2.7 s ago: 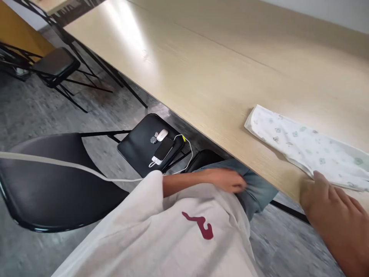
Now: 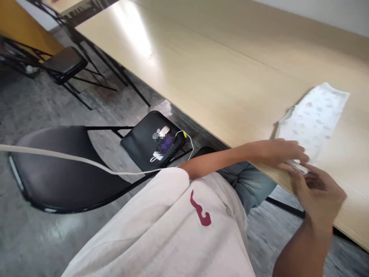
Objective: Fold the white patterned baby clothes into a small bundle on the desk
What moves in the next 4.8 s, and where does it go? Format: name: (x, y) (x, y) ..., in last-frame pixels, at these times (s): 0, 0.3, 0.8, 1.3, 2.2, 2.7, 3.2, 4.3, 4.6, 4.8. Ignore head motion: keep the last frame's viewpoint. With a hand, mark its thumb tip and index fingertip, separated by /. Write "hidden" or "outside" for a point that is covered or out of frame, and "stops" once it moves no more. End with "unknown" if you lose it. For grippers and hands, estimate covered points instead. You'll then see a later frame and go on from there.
white patterned baby pants: (311, 125) (310, 125) (316, 132) (312, 133) (295, 178) (323, 178) (298, 166) (275, 144) (283, 147) (296, 142)
left hand: (296, 169)/(298, 166) (277, 156)/(287, 155) (278, 155)/(293, 154) (269, 158)/(275, 160) (255, 203)/(272, 207) (304, 193)/(312, 181) (312, 164)/(301, 153) (293, 131)/(294, 126) (305, 137)/(316, 132) (272, 161)/(287, 151)
right hand: (288, 168)/(298, 162) (294, 166)/(294, 161) (296, 170)/(295, 164) (289, 173)/(294, 165) (277, 223)/(280, 218) (333, 211)/(331, 195) (330, 171)/(317, 161) (304, 132)/(301, 129) (320, 133)/(322, 128) (287, 153)/(290, 141)

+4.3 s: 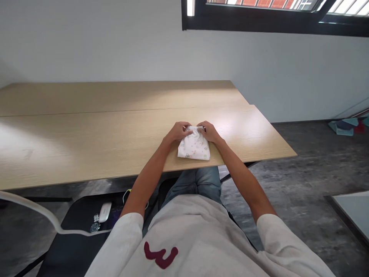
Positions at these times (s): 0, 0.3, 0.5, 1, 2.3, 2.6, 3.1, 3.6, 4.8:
left hand: (192, 132)/(193, 129) (194, 133)/(197, 127) (195, 156)/(197, 144) (187, 161)/(192, 153) (200, 165)/(198, 147) (193, 167)/(191, 153) (202, 151)/(201, 135) (191, 151)/(191, 139) (184, 149)/(189, 144)
right hand: (198, 128)/(197, 128) (200, 126)/(199, 123) (195, 147)/(192, 139) (197, 165)/(197, 147) (198, 167)/(196, 146) (202, 171)/(204, 146) (183, 143)/(184, 131) (192, 148)/(198, 133) (199, 140)/(205, 130)

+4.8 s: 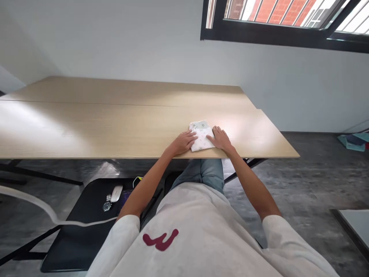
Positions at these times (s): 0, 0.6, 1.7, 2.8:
left hand: (194, 141)/(198, 137) (201, 157)/(207, 151) (214, 152)/(212, 155) (214, 147)/(218, 147)
right hand: (208, 135)/(213, 127) (211, 163)/(208, 154) (220, 158)/(220, 148) (225, 153)/(224, 148)

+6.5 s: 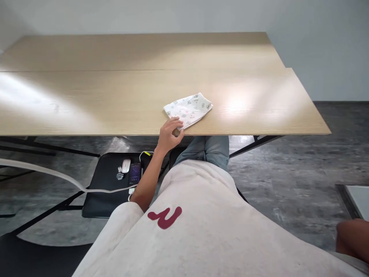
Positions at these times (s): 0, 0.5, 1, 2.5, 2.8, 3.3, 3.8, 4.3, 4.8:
white patterned baby pants: (188, 110) (188, 110) (188, 110) (196, 123) (197, 126) (199, 121) (198, 122) stops
left hand: (183, 130)/(184, 128) (183, 126)/(182, 128) (182, 128)/(184, 124) (182, 139)/(192, 125) (179, 134)/(188, 130) (187, 134)/(192, 128) (188, 135)/(189, 131) (189, 122)/(187, 116) (186, 114)/(187, 110)

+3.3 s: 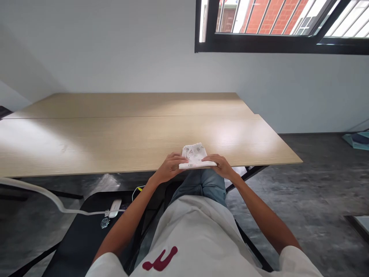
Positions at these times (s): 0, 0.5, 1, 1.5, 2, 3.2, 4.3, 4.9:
white patterned baby pants: (195, 156) (194, 157) (193, 156) (192, 155) (192, 157) (196, 154) (198, 164) (204, 140)
left hand: (185, 168)/(189, 163) (186, 169)/(187, 165) (186, 157)/(184, 152) (184, 151)/(184, 147) (181, 169)/(184, 164) (184, 166)/(186, 154) (181, 171)/(191, 163) (184, 144)/(192, 144)
right hand: (207, 164)/(202, 161) (207, 162)/(204, 163) (203, 151)/(202, 152) (202, 147)/(203, 151) (203, 148)/(204, 152) (210, 148)/(210, 151) (213, 175)/(206, 176) (217, 112)/(218, 114)

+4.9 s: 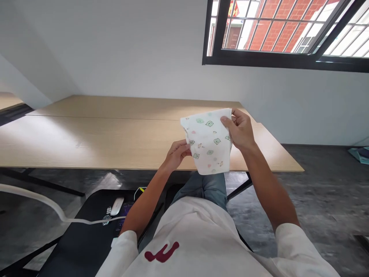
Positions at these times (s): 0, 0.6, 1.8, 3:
white patterned baby pants: (209, 141) (202, 131) (196, 158) (195, 155)
left hand: (190, 144)/(197, 145) (196, 135)/(195, 130) (186, 183)/(193, 164) (192, 152)/(188, 146)
right hand: (222, 116)/(222, 119) (212, 116)/(216, 116) (206, 179)/(204, 162) (205, 150)/(205, 153)

